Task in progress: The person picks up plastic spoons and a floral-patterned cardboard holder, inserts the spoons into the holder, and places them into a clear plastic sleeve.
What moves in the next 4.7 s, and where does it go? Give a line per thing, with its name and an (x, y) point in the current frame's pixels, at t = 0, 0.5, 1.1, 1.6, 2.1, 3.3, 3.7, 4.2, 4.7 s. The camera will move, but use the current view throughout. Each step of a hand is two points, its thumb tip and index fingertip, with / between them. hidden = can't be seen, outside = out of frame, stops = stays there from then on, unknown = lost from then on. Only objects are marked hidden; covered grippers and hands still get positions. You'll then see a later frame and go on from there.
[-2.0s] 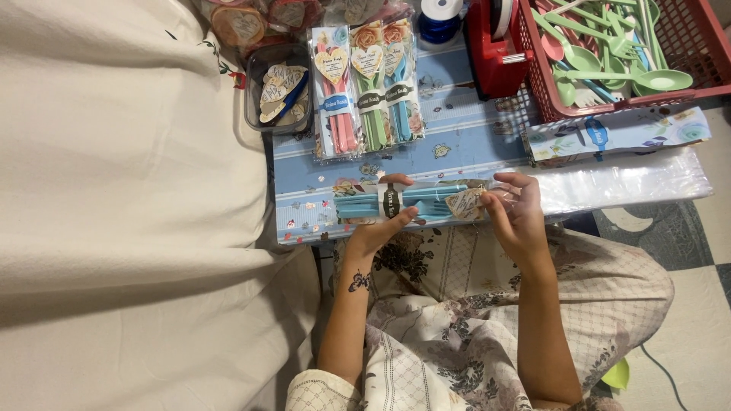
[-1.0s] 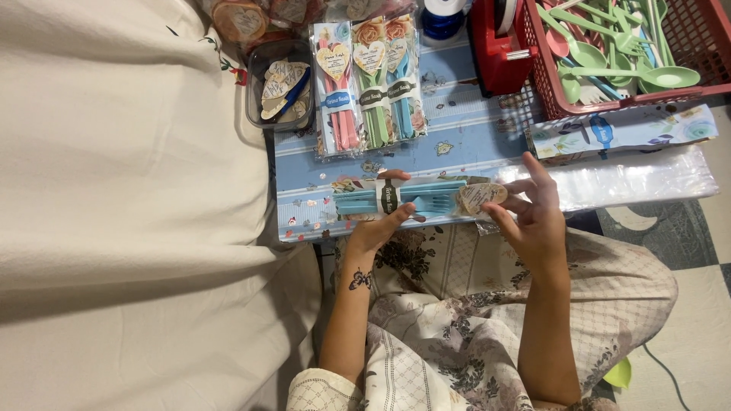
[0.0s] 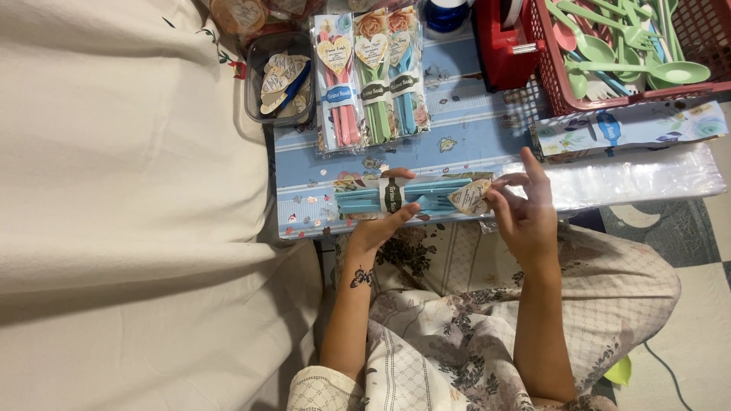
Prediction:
blue cutlery set on floral card in clear sleeve: (416, 196) (415, 196) (415, 196) (414, 197) (423, 199) (438, 246) (441, 241) (459, 230) (464, 244)
heart-shaped paper tag: (471, 198) (465, 196) (451, 199) (440, 198) (448, 200) (447, 241) hidden hidden hidden
left hand: (425, 202)/(415, 179) (421, 201)/(410, 177) (422, 201)/(412, 178) (423, 202)/(413, 179) (384, 206)/(401, 193) (436, 243)/(447, 221) (442, 243)/(447, 224) (442, 235)/(439, 237) (432, 266)/(429, 260)
right hand: (492, 196)/(529, 151) (504, 207)/(515, 172) (494, 210)/(494, 174) (483, 211)/(479, 175) (507, 206)/(511, 173) (492, 206)/(517, 145) (471, 218)/(468, 211) (476, 226)/(476, 225) (496, 255)/(504, 243)

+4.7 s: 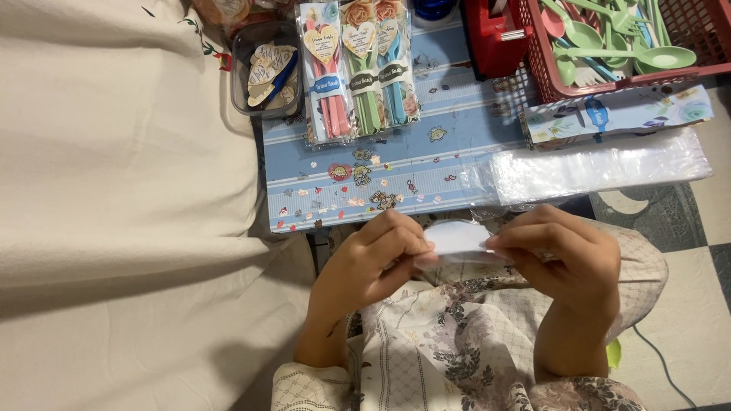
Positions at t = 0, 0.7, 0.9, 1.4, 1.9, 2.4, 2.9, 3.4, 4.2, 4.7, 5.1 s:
blue cutlery set on floral card in clear sleeve: (459, 240) (435, 202) (430, 188) (429, 182) (431, 181) (431, 184) (431, 183) (432, 183) (440, 192) stops
left hand: (427, 262)/(423, 256) (420, 260)/(413, 261) (415, 249)/(409, 251) (416, 238)/(406, 245) (413, 238)/(409, 245) (414, 239)/(410, 249) (411, 235)/(407, 240) (411, 237)/(425, 233) (417, 243)/(431, 239) stops
right hand: (491, 250)/(499, 238) (466, 259)/(463, 257) (459, 247)/(456, 244) (450, 243)/(452, 243) (448, 244)/(451, 246) (449, 245)/(453, 242) (449, 242)/(455, 237) (451, 249)/(444, 236) (547, 223)/(536, 201) (564, 14)/(553, 2) (568, 6)/outside

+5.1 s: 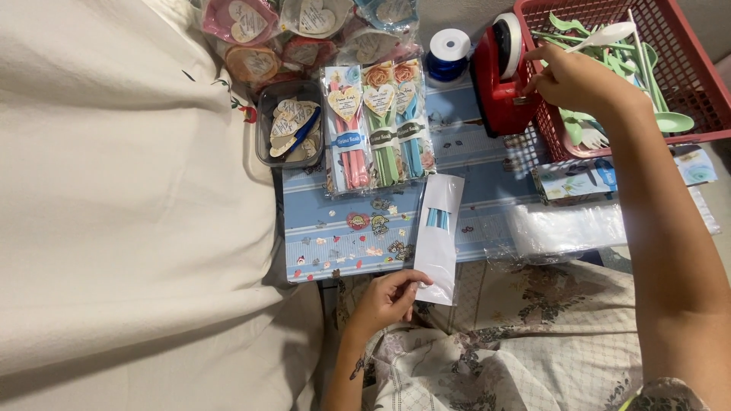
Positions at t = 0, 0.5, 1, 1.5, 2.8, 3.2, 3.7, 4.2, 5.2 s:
right hand: (543, 79)/(527, 62) (544, 69)/(520, 61) (529, 67)/(527, 57) (537, 76)/(534, 70) (530, 101)/(527, 94) (527, 98)/(527, 95) (525, 110)/(524, 102) (519, 125)/(524, 119) (516, 129)/(515, 123)

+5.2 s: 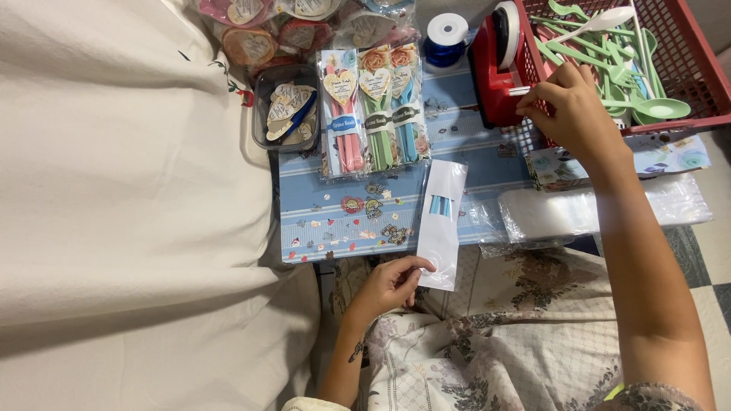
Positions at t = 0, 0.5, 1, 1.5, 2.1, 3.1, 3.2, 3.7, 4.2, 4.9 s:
left hand: (420, 276)/(434, 271) (421, 275)/(436, 270) (424, 267)/(439, 262) (425, 268)/(440, 263) (424, 264)/(436, 265) (438, 269)/(449, 261) (437, 267)/(449, 260) stops
right hand: (524, 114)/(523, 107) (523, 110)/(522, 103) (525, 104)/(525, 100) (522, 117)/(523, 111) (503, 205)/(506, 202) (462, 253)/(468, 255) (460, 255)/(467, 257) (459, 255)/(462, 255) (458, 255)/(460, 254) (455, 259)/(454, 249)

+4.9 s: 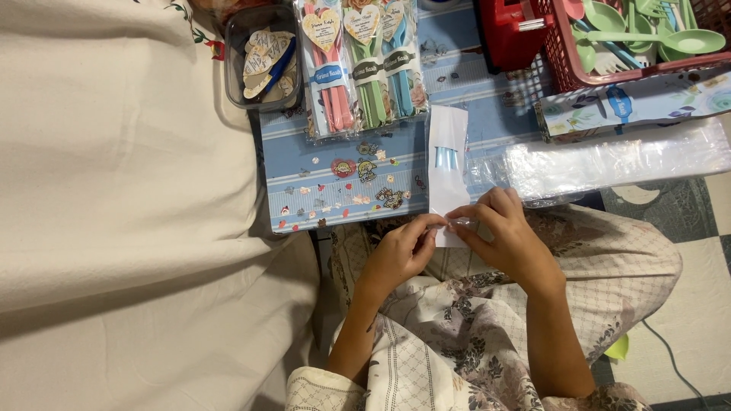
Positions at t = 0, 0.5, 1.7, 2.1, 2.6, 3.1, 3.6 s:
blue cutlery set on floral card in clear sleeve: (448, 176) (453, 174) (446, 176) (450, 195) (458, 210) (417, 172) (380, 64)
heart-shaped paper tag: hidden hidden hidden hidden hidden (411, 162) (368, 27)
left hand: (435, 236)/(446, 223) (433, 235)/(442, 218) (422, 232)/(434, 220) (426, 247)/(437, 233) (420, 240)/(426, 225) (399, 222)/(405, 198) (354, 169)/(355, 137)
right hand: (455, 227)/(454, 216) (445, 243)/(445, 215) (443, 272)/(439, 228) (474, 244)/(449, 234) (497, 196)/(497, 189) (414, 217)/(412, 177) (392, 112)/(399, 63)

